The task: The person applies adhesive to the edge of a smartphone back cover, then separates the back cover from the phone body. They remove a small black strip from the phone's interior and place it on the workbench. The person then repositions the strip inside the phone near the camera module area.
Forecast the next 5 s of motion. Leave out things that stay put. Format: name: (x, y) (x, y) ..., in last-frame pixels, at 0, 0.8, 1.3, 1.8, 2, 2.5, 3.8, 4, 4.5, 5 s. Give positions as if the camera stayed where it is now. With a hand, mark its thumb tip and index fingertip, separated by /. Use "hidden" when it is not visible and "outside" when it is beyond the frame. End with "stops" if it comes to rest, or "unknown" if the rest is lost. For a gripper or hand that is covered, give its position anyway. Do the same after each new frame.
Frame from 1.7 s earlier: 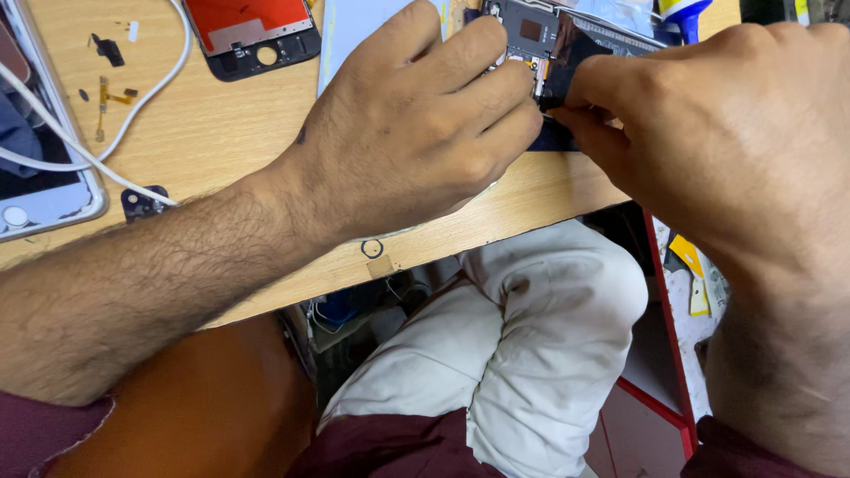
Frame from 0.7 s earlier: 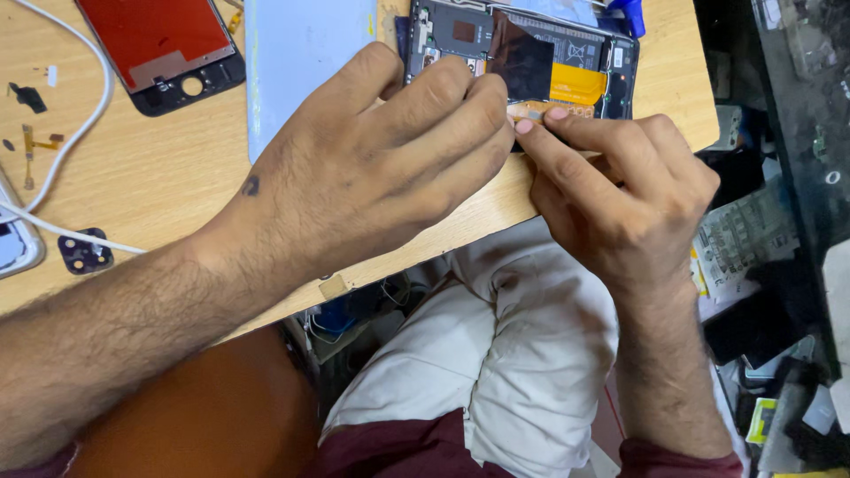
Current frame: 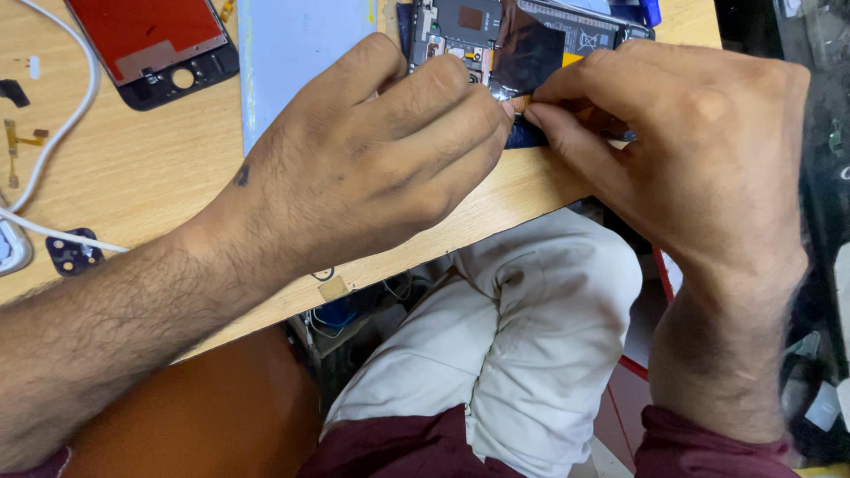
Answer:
left hand: (473, 138)/(475, 104) (469, 147)/(489, 104) (485, 123)/(457, 119) (459, 119)/(422, 149) (458, 127)/(434, 138) (451, 127)/(435, 134) (459, 140)/(454, 109) (450, 135)/(446, 102) (425, 149)/(445, 97) (444, 146)/(486, 105)
right hand: (544, 109)/(564, 106) (543, 103)/(564, 94) (531, 111)/(558, 94) (522, 101)/(556, 101) (535, 102)/(576, 114) (568, 111)/(582, 114) (546, 132)/(539, 122) (548, 140)/(538, 115) (544, 149)/(511, 111) (563, 136)/(548, 103)

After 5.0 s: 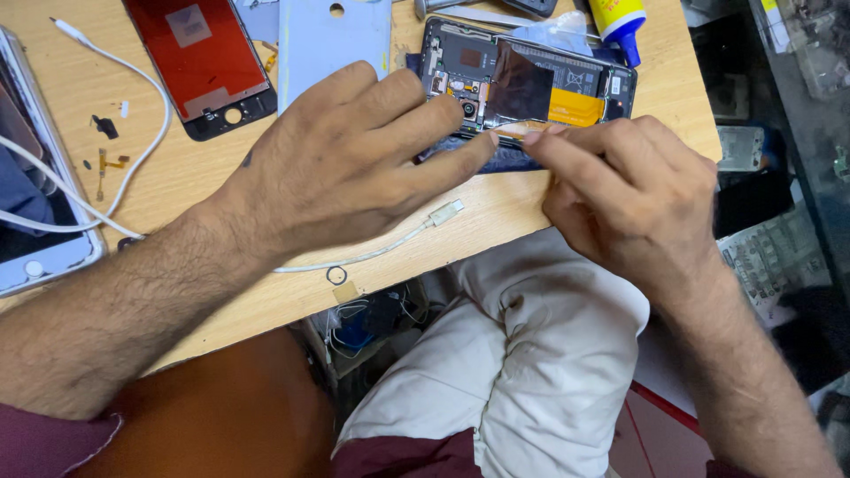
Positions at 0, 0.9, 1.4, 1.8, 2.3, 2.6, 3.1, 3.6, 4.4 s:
left hand: (445, 170)/(480, 135) (467, 180)/(507, 136) (471, 165)/(490, 144) (477, 162)/(508, 129) (477, 156)/(502, 125) (471, 172)/(504, 143) (472, 170)/(499, 142) (469, 156)/(483, 136) (445, 157)/(432, 134)
right hand: (555, 162)/(537, 133) (546, 155)/(554, 148) (549, 154)/(555, 146) (550, 156)/(553, 147) (549, 154)/(548, 145) (551, 156)/(550, 148) (542, 165)/(540, 143) (529, 169)/(531, 141) (554, 162)/(526, 138)

